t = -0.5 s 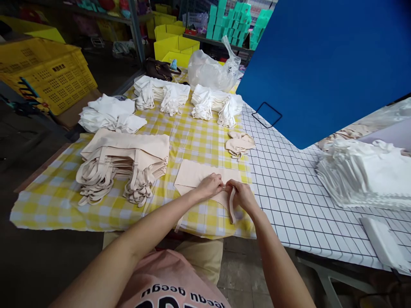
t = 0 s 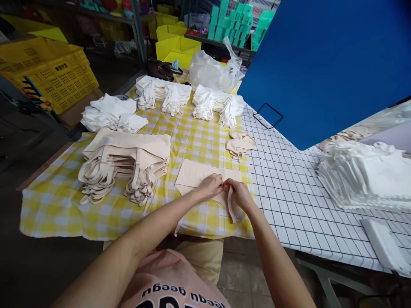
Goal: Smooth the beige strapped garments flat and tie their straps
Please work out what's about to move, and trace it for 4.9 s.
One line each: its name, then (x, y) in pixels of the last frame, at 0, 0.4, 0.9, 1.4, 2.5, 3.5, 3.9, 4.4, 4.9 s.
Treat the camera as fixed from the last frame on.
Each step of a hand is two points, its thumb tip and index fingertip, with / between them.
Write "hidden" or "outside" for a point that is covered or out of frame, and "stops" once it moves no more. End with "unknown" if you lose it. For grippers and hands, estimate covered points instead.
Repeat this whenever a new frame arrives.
left hand: (224, 187)/(222, 190) (221, 192)/(223, 192) (214, 200)/(221, 189) (185, 213)/(192, 197) (195, 209)/(203, 203) (194, 202)/(196, 212) (195, 190)/(196, 187) (199, 183)/(198, 183) (200, 183)/(199, 183)
right hand: (229, 188)/(224, 190) (235, 195)/(232, 192) (240, 235)/(239, 228) (163, 242)/(166, 244) (190, 200)/(200, 210) (194, 204)/(190, 202) (201, 192)/(203, 191) (202, 186)/(202, 187) (204, 185)/(200, 184)

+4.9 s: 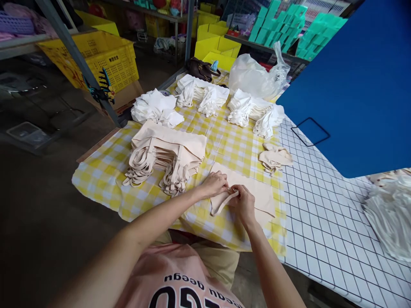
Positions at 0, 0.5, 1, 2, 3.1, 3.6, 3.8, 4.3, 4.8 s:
beige strapped garment: (242, 189) (242, 189) (241, 191) (241, 193) (240, 193) (241, 192) (255, 181) (237, 208) (235, 209)
left hand: (229, 189)/(227, 190) (228, 189)/(227, 190) (221, 196)/(225, 195) (216, 197)/(225, 193) (216, 179)/(217, 167) (216, 171)/(215, 170) (226, 161)/(221, 161) (198, 194)/(204, 200) (195, 202)/(207, 202)
right hand: (234, 193)/(229, 191) (231, 189)/(230, 189) (231, 203)/(231, 199) (216, 235)/(218, 224) (269, 202)/(269, 194) unknown

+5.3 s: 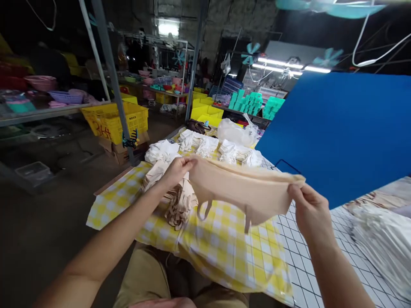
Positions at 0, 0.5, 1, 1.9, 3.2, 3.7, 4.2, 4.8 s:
beige strapped garment: (241, 188) (201, 148) (173, 153) (180, 175) (176, 175) stops
beige strapped garment: (263, 191) (263, 191) (263, 191) (263, 191) (263, 191) (261, 190) (251, 197) (251, 196)
left hand: (199, 161)/(202, 166) (166, 122)/(164, 134) (137, 128)/(142, 135) (161, 163)/(160, 163) (177, 181)/(180, 170) (212, 206)/(218, 196) (245, 190)/(246, 181) (228, 191)/(232, 193)
right hand: (290, 184)/(281, 184) (246, 133)/(245, 139) (218, 142)/(218, 150) (201, 173)/(200, 178) (233, 183)/(236, 176) (262, 190)/(264, 189) (248, 183)/(248, 186) (265, 205)/(267, 207)

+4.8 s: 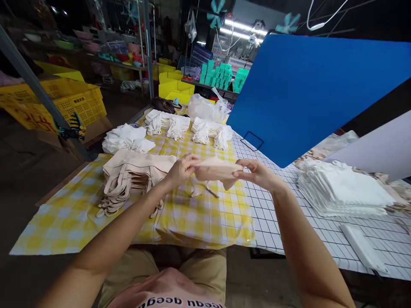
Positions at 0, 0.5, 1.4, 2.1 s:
beige strapped garment: (216, 170) (202, 193) (201, 202) (204, 208)
left hand: (197, 170)/(202, 171) (202, 210)/(206, 208) (199, 213)/(194, 213) (183, 202)/(186, 199)
right hand: (230, 176)/(232, 178) (215, 211)/(212, 211) (216, 198)/(214, 200) (222, 204)/(224, 202)

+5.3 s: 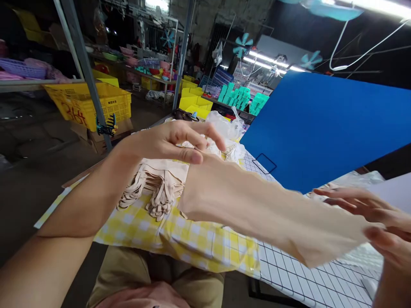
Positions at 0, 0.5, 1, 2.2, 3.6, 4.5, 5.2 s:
beige strapped garment: (263, 208) (217, 213) (218, 205) (214, 207) (212, 203) (215, 205) (217, 204)
left hand: (213, 169)/(189, 167) (197, 193)/(195, 196) (199, 186)/(201, 179) (204, 201)/(202, 188) (236, 243)/(235, 223) (234, 240)/(235, 223) (243, 241)/(244, 247)

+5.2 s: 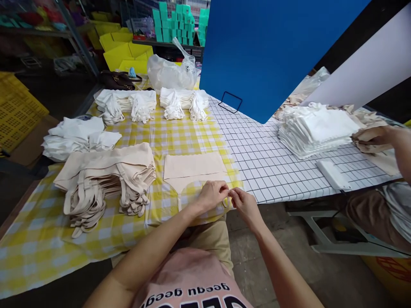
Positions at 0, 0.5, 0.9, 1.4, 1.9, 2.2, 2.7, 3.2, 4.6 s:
left hand: (228, 190)/(231, 194) (220, 188)/(220, 192) (214, 182)/(210, 185) (206, 173)/(207, 175) (207, 171)/(208, 171) (207, 171)/(208, 171) (208, 170)/(207, 173) (206, 176)/(209, 173) (186, 197)/(186, 183)
right hand: (231, 190)/(231, 199) (223, 191)/(224, 184) (217, 181)/(215, 184) (216, 172)/(214, 175) (213, 170)/(212, 173) (214, 169)/(212, 172) (210, 169)/(208, 172) (224, 180)/(224, 179) (204, 196)/(206, 202)

